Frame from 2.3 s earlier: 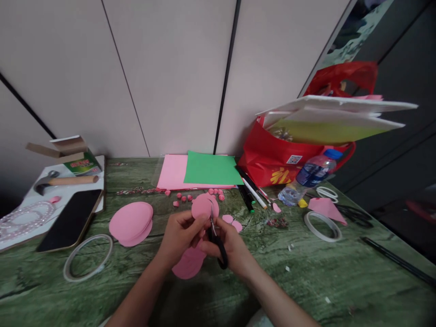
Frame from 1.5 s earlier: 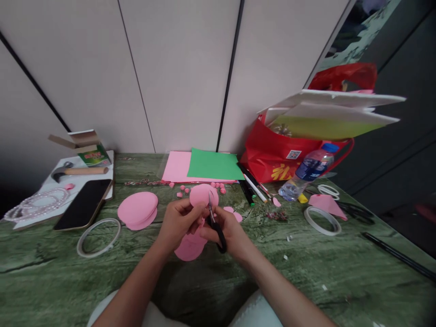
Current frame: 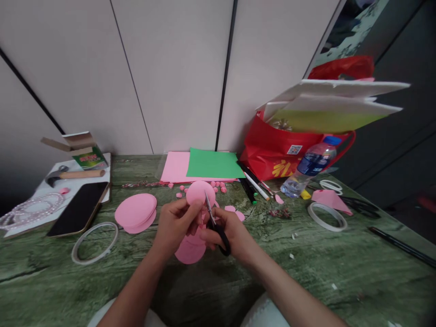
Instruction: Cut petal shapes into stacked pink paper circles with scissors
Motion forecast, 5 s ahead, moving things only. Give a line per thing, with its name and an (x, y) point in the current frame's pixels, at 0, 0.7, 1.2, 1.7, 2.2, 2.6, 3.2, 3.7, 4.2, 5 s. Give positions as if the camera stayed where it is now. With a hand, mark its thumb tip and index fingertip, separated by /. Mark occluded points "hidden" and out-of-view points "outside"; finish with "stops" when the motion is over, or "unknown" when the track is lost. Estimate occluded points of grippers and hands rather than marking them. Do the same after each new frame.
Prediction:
left hand: (202, 202)/(199, 219) (199, 201)/(197, 216) (197, 199)/(194, 217) (196, 199)/(194, 216) (194, 197)/(193, 211) (194, 197)/(194, 210) (193, 196)/(191, 207) (194, 196)/(191, 206) (193, 196)/(190, 207) (200, 201)/(196, 213)
right hand: (197, 240)/(205, 226) (197, 238)/(206, 226) (197, 238)/(206, 226) (197, 237)/(206, 226) (197, 238)/(207, 227) (196, 238)/(206, 227) (194, 243)/(204, 231) (194, 243)/(204, 230) (194, 249)/(203, 232) (195, 245)/(204, 228)

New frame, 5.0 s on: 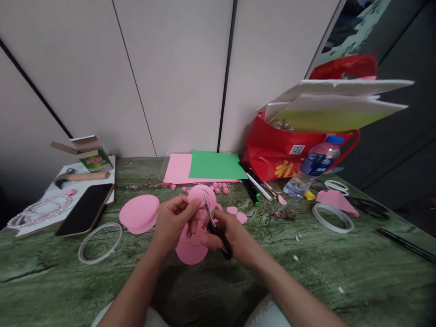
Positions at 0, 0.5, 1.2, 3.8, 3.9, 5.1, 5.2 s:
black-handled scissors: (216, 231) (215, 232) (215, 233) hidden (230, 208) (199, 195) (196, 197)
pink paper circle: (202, 199) (201, 200) (195, 211) (195, 229) stops
right hand: (196, 245)/(206, 228) (197, 250)/(205, 228) (197, 241)/(205, 237) unknown

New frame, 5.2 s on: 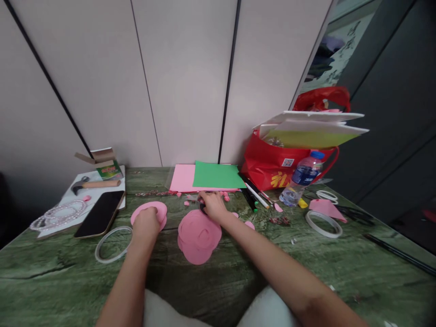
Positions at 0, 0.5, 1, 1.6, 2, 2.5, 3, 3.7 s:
black-handled scissors: (201, 203) (204, 190) (206, 181) (211, 184) (214, 186) (210, 188) (210, 183) (224, 182)
right hand: (205, 206)/(199, 199) (203, 193)/(203, 188) (205, 187)/(205, 183) unknown

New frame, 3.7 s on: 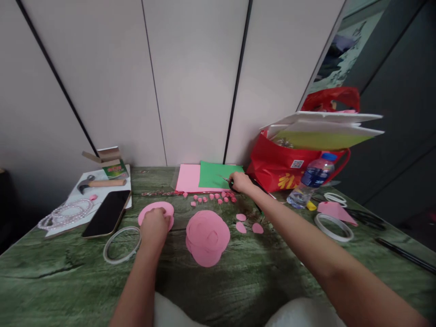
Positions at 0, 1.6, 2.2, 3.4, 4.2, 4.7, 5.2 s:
black-handled scissors: (230, 183) (224, 184) (227, 192) (250, 236) stops
small pink paper flower bud: hidden hidden hidden (229, 194) (208, 212) stops
left hand: (167, 215)/(166, 214) (168, 215)/(166, 214) (167, 215)/(165, 213) (176, 210)/(176, 214) (208, 210)/(215, 207) (206, 215)/(206, 206) (211, 213)/(208, 204)
right hand: (229, 187)/(230, 183) (222, 187)/(223, 183) (222, 200)/(225, 194) (225, 190)/(228, 187) (213, 217)/(211, 220) (219, 201)/(218, 204) (214, 209)/(211, 209)

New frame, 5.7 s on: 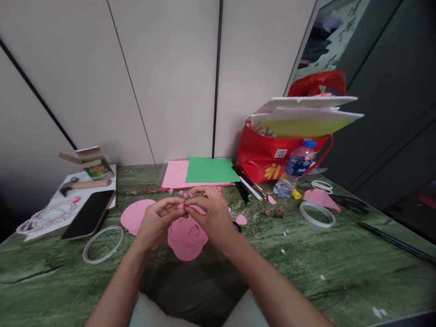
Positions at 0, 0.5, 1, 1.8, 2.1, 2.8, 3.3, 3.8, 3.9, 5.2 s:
left hand: (186, 212)/(184, 202) (186, 211)/(186, 203) (185, 212)/(184, 202) (186, 213)/(184, 203) (187, 214)/(185, 204) (184, 205)/(184, 199) (188, 212)/(185, 204) (174, 196)/(184, 210) (175, 197)/(184, 215) (190, 213)/(187, 200)

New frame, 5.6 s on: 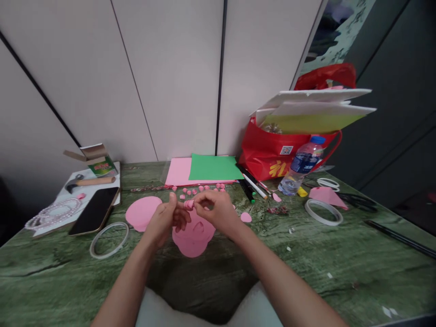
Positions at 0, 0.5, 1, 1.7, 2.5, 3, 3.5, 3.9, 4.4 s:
left hand: (178, 193)/(189, 213) (190, 209)/(190, 203) (193, 209)/(193, 203) (186, 201)/(186, 220) (191, 211)/(188, 201) (192, 208)/(189, 200) (190, 206)/(192, 205) (191, 207)/(191, 200) (192, 207)/(193, 204)

